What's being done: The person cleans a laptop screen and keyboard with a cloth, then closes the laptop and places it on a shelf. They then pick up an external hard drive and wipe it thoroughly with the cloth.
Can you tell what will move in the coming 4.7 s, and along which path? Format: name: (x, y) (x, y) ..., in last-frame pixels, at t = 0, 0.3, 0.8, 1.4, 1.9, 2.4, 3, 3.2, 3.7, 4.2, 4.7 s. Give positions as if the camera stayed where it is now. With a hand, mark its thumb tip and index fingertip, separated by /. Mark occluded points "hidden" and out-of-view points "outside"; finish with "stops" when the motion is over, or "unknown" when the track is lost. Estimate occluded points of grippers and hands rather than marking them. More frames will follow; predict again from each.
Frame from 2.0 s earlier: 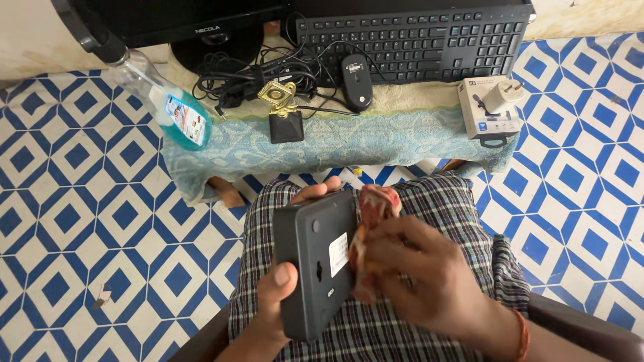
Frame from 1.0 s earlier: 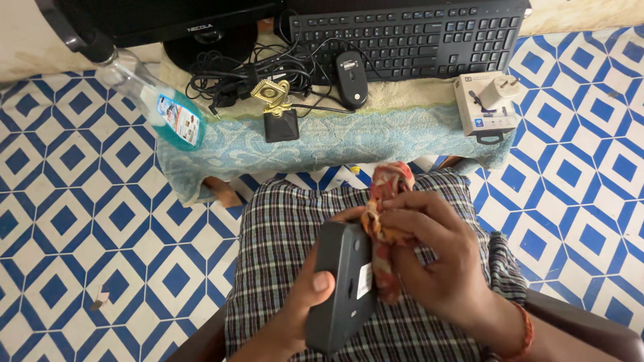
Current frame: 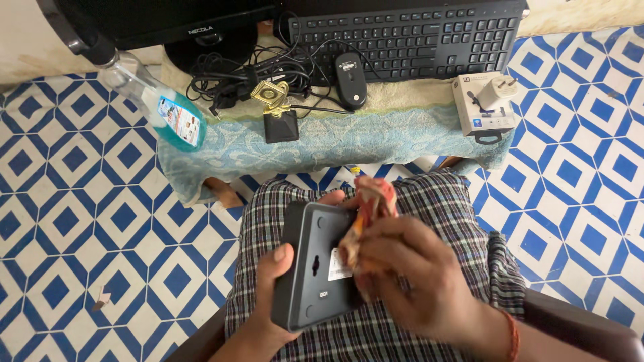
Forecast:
black square set-top box: (320, 265) (316, 264) (329, 268) (314, 256) (324, 259) (314, 260) (307, 253) (309, 254) (313, 256) (315, 257) (319, 269)
red and orange patterned cloth: (369, 229) (351, 271) (378, 224) (366, 231) (368, 246) (357, 262) (362, 249) (378, 231) (388, 231) (358, 282) (379, 250)
left hand: (284, 249)/(336, 206) (289, 245)/(340, 204) (300, 240)/(355, 203) (275, 229)/(336, 193) (298, 234)/(348, 204) (285, 233)/(346, 201) (253, 224)/(331, 190) (253, 217)/(335, 189) (256, 214)/(326, 187) (266, 225)/(345, 195) (294, 244)/(362, 206)
right hand: (373, 269)/(364, 253) (346, 338)/(341, 322) (397, 244)/(380, 217) (371, 276)/(355, 257) (379, 276)/(363, 244) (358, 324)/(335, 305) (369, 291)/(354, 271) (402, 252)/(382, 225) (406, 253)/(388, 221) (347, 357)/(344, 340) (408, 244)/(386, 219)

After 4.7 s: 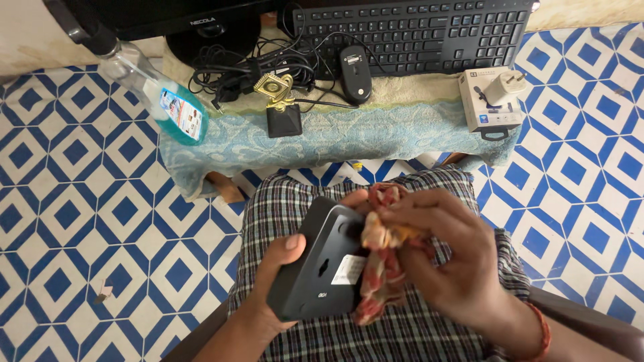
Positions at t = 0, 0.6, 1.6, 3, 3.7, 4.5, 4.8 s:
black square set-top box: (322, 263) (337, 286) (376, 285) (359, 274) (370, 277) (363, 240) (356, 239)
red and orange patterned cloth: (382, 246) (394, 254) (402, 220) (409, 266) (402, 239) (430, 191) (420, 174)
left hand: (297, 238)/(366, 201) (350, 290)/(371, 204) (386, 361)/(391, 223) (380, 333)/(379, 225) (386, 344)/(415, 256) (345, 238)/(330, 194) (337, 233)/(326, 199)
right hand: (412, 241)/(391, 215) (411, 254)/(393, 231) (404, 225)/(385, 206) (406, 284)/(390, 255) (382, 238)/(372, 217) (431, 196)/(420, 171) (420, 214)/(412, 186)

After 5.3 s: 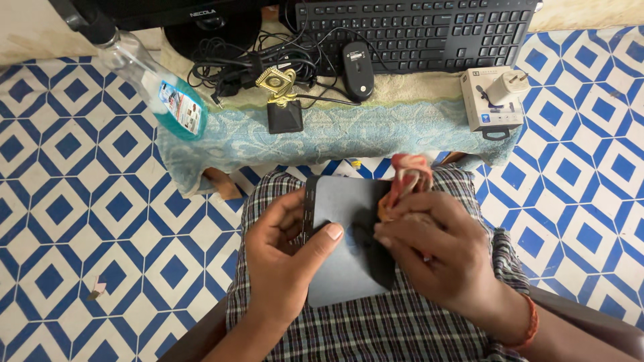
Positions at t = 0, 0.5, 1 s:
black square set-top box: (349, 239) (338, 229) (343, 230)
red and orange patterned cloth: (406, 189) (444, 156) (451, 150)
left hand: (334, 227)/(322, 196) (320, 218)/(305, 185) (325, 221)/(309, 185)
right hand: (386, 237)/(385, 228) (404, 218)/(408, 214) (416, 215)/(417, 206)

